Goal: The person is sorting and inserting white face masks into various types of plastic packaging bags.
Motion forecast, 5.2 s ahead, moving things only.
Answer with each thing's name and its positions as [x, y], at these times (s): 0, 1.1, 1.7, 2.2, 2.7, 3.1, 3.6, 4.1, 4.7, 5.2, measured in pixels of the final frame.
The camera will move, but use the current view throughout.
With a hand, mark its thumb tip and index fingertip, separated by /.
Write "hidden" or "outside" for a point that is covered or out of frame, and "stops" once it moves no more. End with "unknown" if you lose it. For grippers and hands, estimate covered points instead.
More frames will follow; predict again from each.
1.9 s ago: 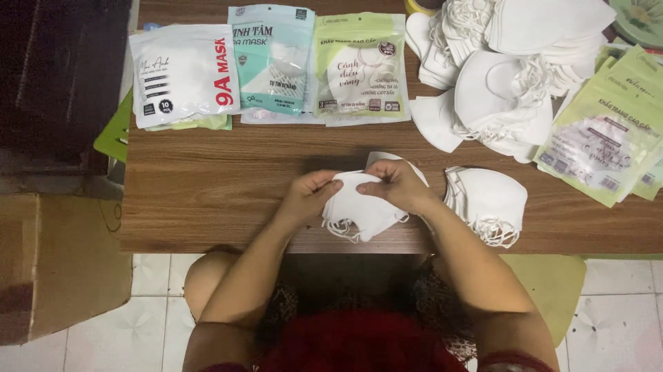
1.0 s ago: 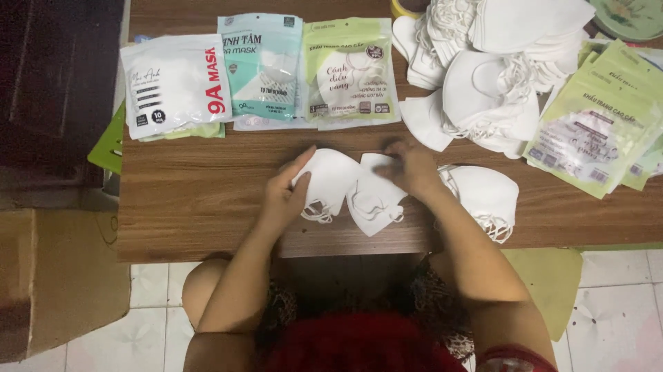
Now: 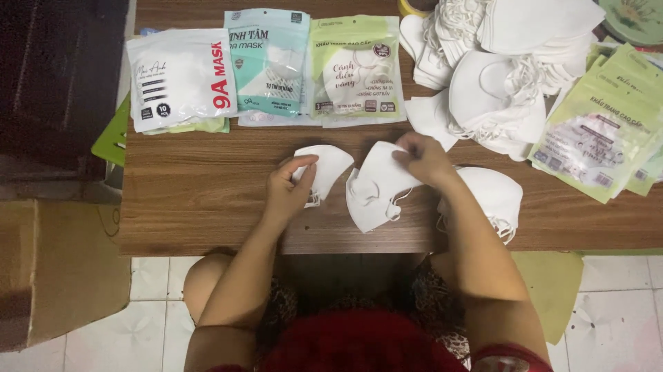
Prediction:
stack of white face masks: [322, 172] [299, 159] [323, 177] [326, 183] [345, 195] [342, 191] [333, 177] stops
small pile of white face masks: [487, 202] [487, 202] [487, 202] [487, 202] [487, 202] [487, 202] [487, 202] [487, 202] [467, 201] [476, 190]
white folded face mask: [370, 209] [366, 206] [379, 204] [367, 192] [355, 197] hidden hidden hidden hidden hidden
left hand: [311, 168]/[317, 160] [279, 149]/[285, 148] [305, 162]/[309, 164] [318, 167]/[324, 170] [328, 174]/[336, 177] [329, 177]/[333, 177] [314, 164]/[323, 163] stops
right hand: [398, 158]/[398, 153] [358, 198]/[349, 186] [372, 194]/[378, 188] [371, 183]/[376, 172] [359, 185]/[366, 180] [359, 187]/[362, 172] [466, 198]/[483, 165] [443, 195]/[463, 167] [424, 191]/[437, 157] [470, 173]/[488, 145]

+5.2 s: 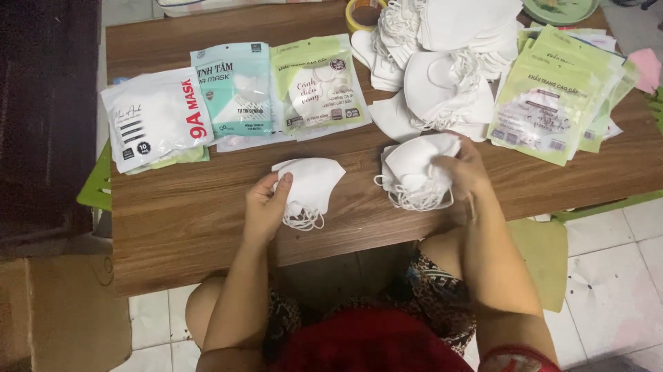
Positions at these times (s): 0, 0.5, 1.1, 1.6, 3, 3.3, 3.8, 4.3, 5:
stack of white face masks: [308, 187] [313, 190] [314, 192] [315, 197] [323, 198] [321, 196] [319, 196] [331, 205] [319, 193]
white folded face mask: hidden hidden [419, 167] [361, 199] hidden hidden hidden hidden hidden
white folded face mask: hidden hidden hidden hidden hidden hidden [370, 196] [342, 205] hidden
left hand: [286, 177]/[292, 173] [289, 178]/[296, 178] [289, 180]/[295, 179] [300, 184]/[306, 186] [298, 186]/[304, 186] [298, 184]/[304, 186] [308, 186]/[313, 186] [316, 193]/[320, 193] [296, 184]/[299, 181]
right hand: [431, 163]/[444, 134] [409, 169]/[405, 148] [417, 161]/[420, 151] [352, 186]/[351, 179] [416, 166]/[412, 150] [414, 162]/[412, 148] [370, 178]/[367, 169] [338, 186]/[339, 180] [417, 169]/[412, 145]

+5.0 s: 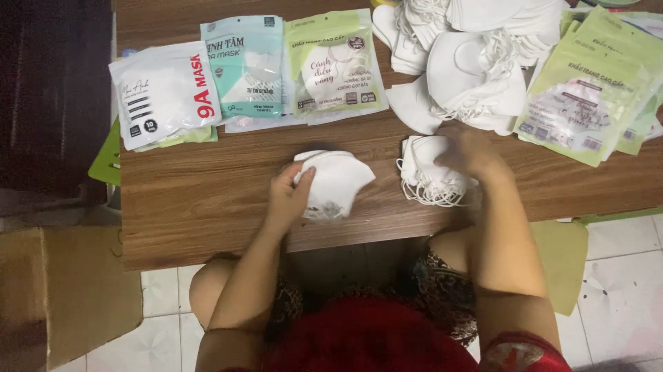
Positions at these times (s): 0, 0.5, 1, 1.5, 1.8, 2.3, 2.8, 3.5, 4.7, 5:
stack of white face masks: [335, 183] [335, 182] [332, 182] [331, 188] [344, 197] [340, 197] [334, 184] stops
white folded face mask: hidden hidden [440, 161] [369, 195] [358, 197] hidden hidden hidden hidden hidden
left hand: [311, 172]/[315, 169] [313, 171]/[317, 167] [313, 172]/[318, 170] [322, 176]/[327, 175] [326, 179]/[332, 178] [329, 183]/[328, 179] [317, 175]/[321, 175] stops
right hand: [440, 163]/[438, 137] [438, 164]/[431, 143] [441, 161]/[443, 150] [365, 189]/[366, 177] [352, 186]/[354, 180] [356, 183]/[352, 174] [437, 162]/[439, 138] [437, 162]/[435, 141] [440, 159]/[441, 138] [438, 160]/[436, 141]

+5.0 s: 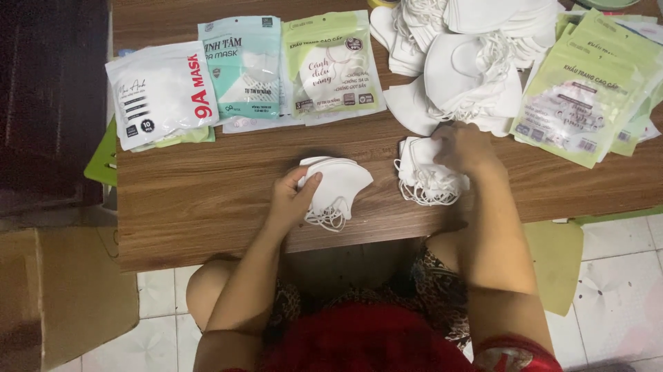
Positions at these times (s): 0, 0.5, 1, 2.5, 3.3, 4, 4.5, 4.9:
white folded face mask: hidden [437, 164] [369, 196] hidden hidden hidden hidden hidden
right hand: [437, 161]/[434, 142] [440, 162]/[442, 149] [368, 184]/[371, 176] [443, 158]/[442, 141] [441, 157]/[439, 142] [445, 155]/[443, 147] [434, 157]/[435, 141] [401, 163]/[404, 154]

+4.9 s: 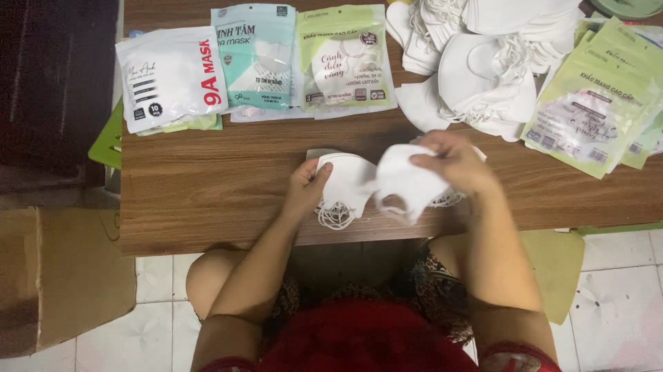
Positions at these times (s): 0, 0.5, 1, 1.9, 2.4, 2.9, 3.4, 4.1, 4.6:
stack of white face masks: [345, 185] [353, 192] [316, 157] [333, 171] [337, 172] [348, 185] [347, 184] [338, 182] [355, 189]
white folded face mask: [409, 180] [363, 193] hidden hidden hidden hidden hidden hidden hidden
white folded face mask: hidden hidden hidden [441, 162] [428, 150] [353, 190] hidden hidden hidden
white folded face mask: hidden hidden hidden hidden hidden hidden [437, 160] [381, 182] [363, 193]
left hand: [329, 166]/[332, 166] [332, 168]/[339, 167] [281, 143]/[279, 132] [315, 167]/[311, 152] [330, 167]/[332, 159] [333, 171]/[336, 175] [328, 166]/[330, 170] [328, 167]/[333, 169] [338, 171]/[343, 175]
right hand: [413, 163]/[417, 154] [360, 178]/[366, 174] [366, 155]/[369, 154] [446, 168]/[449, 140] [444, 140]/[449, 132] [370, 174]/[369, 167] [442, 165]/[451, 145] [393, 163]/[392, 159] [371, 174]/[375, 171]

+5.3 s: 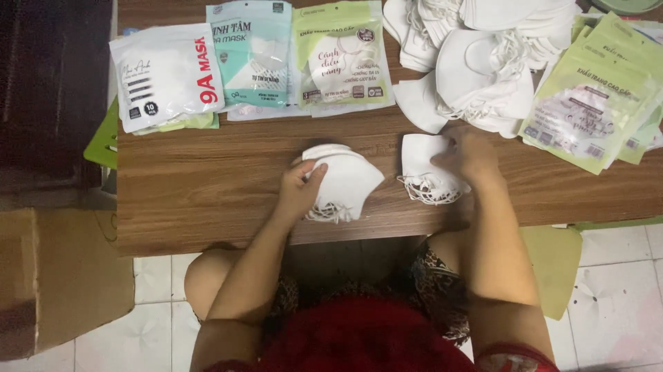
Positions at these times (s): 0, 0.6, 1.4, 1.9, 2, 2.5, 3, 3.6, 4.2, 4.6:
stack of white face masks: [342, 180] [334, 177] [339, 172] [337, 170] [336, 170] [333, 168] [335, 173] [332, 165] [323, 160] [328, 163]
white folded face mask: [432, 158] [389, 169] hidden hidden hidden hidden hidden hidden hidden hidden
white folded face mask: hidden hidden hidden hidden hidden [448, 157] [391, 171] hidden hidden hidden
white folded face mask: hidden hidden hidden hidden hidden hidden [366, 227] [366, 227] [410, 186] [442, 165]
left hand: [325, 166]/[328, 167] [318, 161]/[322, 162] [331, 167]/[332, 162] [320, 162]/[324, 162] [320, 161]/[325, 162] [322, 162]/[325, 160] [323, 161]/[328, 161] [314, 155]/[314, 152] [291, 144]/[295, 144] [302, 149]/[301, 145]
right hand: [438, 163]/[445, 144] [400, 158]/[399, 153] [417, 147]/[419, 136] [459, 157]/[463, 139] [462, 156]/[465, 139] [459, 138]/[468, 132] [402, 156]/[406, 150] [359, 188]/[368, 158] [429, 199]/[414, 177] [418, 216]/[388, 194]

